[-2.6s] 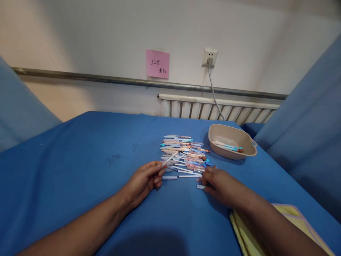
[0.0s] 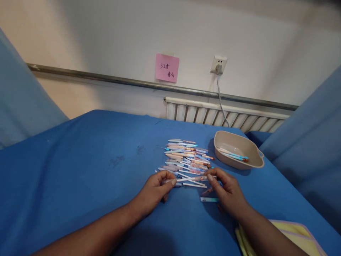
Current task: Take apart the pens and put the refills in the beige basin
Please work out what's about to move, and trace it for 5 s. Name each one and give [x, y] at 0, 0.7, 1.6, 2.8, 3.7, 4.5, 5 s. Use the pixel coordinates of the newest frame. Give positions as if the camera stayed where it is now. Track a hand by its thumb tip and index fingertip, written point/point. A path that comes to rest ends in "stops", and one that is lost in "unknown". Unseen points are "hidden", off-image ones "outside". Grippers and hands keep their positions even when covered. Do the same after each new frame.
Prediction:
white pen body with refill: [178, 181] [181, 189] [179, 193] [178, 193] [179, 199] [183, 200] [185, 187]
pink patterned pen barrel: [201, 178] [196, 189] [198, 196] [193, 195] [194, 200] [191, 201] [200, 183]
left hand: [178, 181]/[175, 184] [185, 190]/[186, 192] [185, 197]/[187, 199] [186, 195]/[187, 196] [185, 203]/[185, 206] [186, 206]/[188, 205] [182, 187]/[180, 200]
right hand: [208, 177]/[204, 178] [198, 192]/[194, 192] [193, 199]/[194, 199] [195, 199]/[193, 200] [192, 203]/[192, 203] [192, 203]/[195, 210] [198, 186]/[197, 186]

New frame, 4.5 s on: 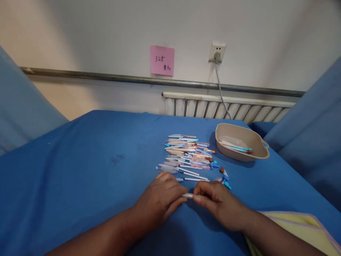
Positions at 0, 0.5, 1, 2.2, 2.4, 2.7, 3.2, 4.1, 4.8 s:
white pen body with refill: [185, 196] [186, 182] [180, 183] [209, 138] [226, 134] [225, 136] [223, 140] hidden hidden
pink patterned pen barrel: [193, 196] [201, 177] [200, 177] [222, 142] [237, 136] hidden hidden hidden hidden
white pen refill: [196, 180] [196, 180] [196, 180] [196, 180] [196, 180] [196, 180] [196, 180] [191, 175] [194, 177]
left hand: [187, 201]/[189, 200] [182, 183]/[181, 196] [185, 188]/[187, 187] unknown
right hand: [194, 198]/[198, 205] [199, 181]/[198, 181] [197, 178]/[200, 182] [228, 145]/[222, 145] [236, 135]/[236, 135] unknown

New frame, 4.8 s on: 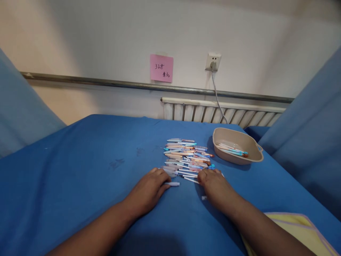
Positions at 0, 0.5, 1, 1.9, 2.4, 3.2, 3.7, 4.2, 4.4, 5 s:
translucent gray pen body: [172, 184] [166, 167] [171, 172] [184, 195] [187, 204] [179, 187] [180, 187] [182, 192] stops
white pen refill: [192, 181] [195, 173] [194, 172] [192, 192] [199, 199] [186, 176] [185, 178] [191, 185] stops
light blue and teal pen barrel: [205, 198] [205, 198] [205, 198] hidden hidden [210, 196] [202, 189] [201, 184] [201, 182] [214, 178]
left hand: [171, 185]/[171, 186] [164, 171]/[165, 173] [172, 177]/[172, 178] [185, 197]/[188, 197] [192, 207]/[192, 214] [184, 190]/[182, 189] [184, 191]/[183, 190] [186, 197]/[186, 196] stops
right hand: [204, 183]/[200, 183] [207, 182]/[198, 178] [203, 173]/[199, 178] [194, 187]/[187, 181] [193, 196]/[187, 172] [216, 199]/[210, 195] [208, 194]/[204, 191] [204, 190]/[200, 186] [204, 184]/[199, 184] [210, 177]/[203, 170]

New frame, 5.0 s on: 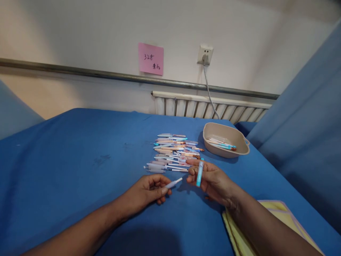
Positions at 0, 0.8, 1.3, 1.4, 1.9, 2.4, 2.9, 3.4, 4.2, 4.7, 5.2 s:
translucent gray pen body: [169, 186] [169, 185] [170, 190] [171, 191] [168, 198] [170, 198] [171, 196] [164, 196] [163, 186] [172, 193] [166, 188]
white pen refill: [178, 180] [179, 179] [181, 185] [182, 187] hidden hidden hidden hidden hidden hidden hidden
light blue and teal pen barrel: [200, 173] [192, 196] [189, 184] [188, 186] [188, 193] [184, 195] [183, 194] [185, 193] [186, 183] [185, 190] [177, 183]
left hand: [172, 191]/[172, 189] [172, 189]/[173, 188] [172, 195]/[175, 193] [172, 196]/[176, 194] [174, 202]/[179, 203] [174, 202]/[182, 200] [174, 202]/[180, 201] [173, 200]/[178, 197] [169, 190]/[171, 180] [175, 199]/[179, 196] [171, 191]/[174, 188]
right hand: [196, 171]/[190, 165] [197, 200]/[192, 197] [190, 189]/[187, 189] [189, 191]/[185, 190] [186, 198]/[182, 195] [183, 199]/[182, 200] [183, 197]/[183, 200] [185, 197]/[185, 197] [185, 186]/[184, 184] [183, 196]/[181, 192] [214, 202]/[210, 196]

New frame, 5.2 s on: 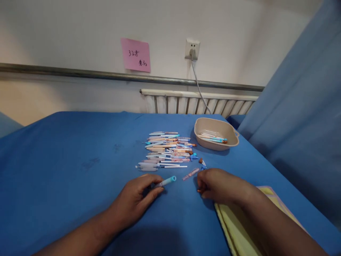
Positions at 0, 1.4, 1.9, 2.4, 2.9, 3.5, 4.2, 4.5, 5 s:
translucent gray pen body: [157, 186] [156, 184] [155, 183] [156, 182] [158, 185] [159, 187] [160, 195] [158, 195] [162, 196]
light blue and teal pen barrel: [168, 181] [165, 183] [164, 184] [169, 181] [172, 181] [172, 181] [175, 187] stops
blue pen clicker cap: [203, 169] [199, 172] [195, 175] [194, 169] [185, 177] stops
left hand: [162, 189]/[166, 186] [160, 188]/[164, 184] [158, 188]/[164, 181] [160, 187]/[165, 182] [161, 190]/[166, 185] [162, 191]/[167, 187] [164, 198]/[170, 196] [164, 197]/[170, 195] [166, 198]/[168, 203]
right hand: [206, 195]/[202, 190] [206, 170]/[198, 169] [201, 177]/[198, 175] [197, 172]/[196, 172] [192, 179]/[188, 178] [191, 180]/[186, 181] [186, 184]/[189, 181] [184, 181]/[191, 180] [185, 181]/[191, 180]

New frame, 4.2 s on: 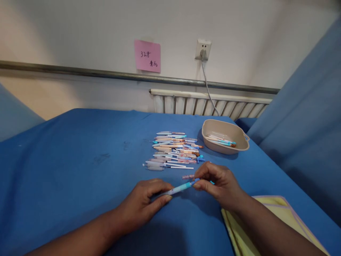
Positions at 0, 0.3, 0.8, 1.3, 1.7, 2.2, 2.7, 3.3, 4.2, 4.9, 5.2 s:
translucent gray pen body: [166, 193] [164, 193] [168, 195] [169, 193] [170, 184] [186, 190] [189, 208] [193, 203] [218, 126] hidden hidden
light blue and teal pen barrel: [182, 188] [181, 187] [182, 188] [181, 185] [179, 176] [197, 166] [198, 176] [197, 172] [230, 114] [224, 134] [224, 136]
blue pen clicker cap: [196, 181] [194, 181] [194, 180] [194, 175] [191, 166] [205, 151] [203, 162] [199, 155] [240, 106] [233, 135] [232, 138]
left hand: [171, 197]/[176, 195] [170, 197]/[176, 195] [172, 198]/[174, 203] [174, 196]/[173, 200] [175, 187]/[175, 189] [198, 178]/[193, 179] [201, 191]/[195, 191] [200, 183]/[197, 185] [228, 122]/[225, 124] [220, 135]/[218, 133] [218, 137]/[218, 134]
right hand: [193, 185]/[196, 183] [192, 182]/[198, 182] [192, 182]/[199, 181] [201, 166]/[191, 174] [208, 156]/[197, 165] [207, 155]/[206, 156] [203, 159]/[202, 162] [213, 152]/[199, 157] [195, 151]/[191, 164] [193, 153]/[190, 162] [194, 154]/[193, 163]

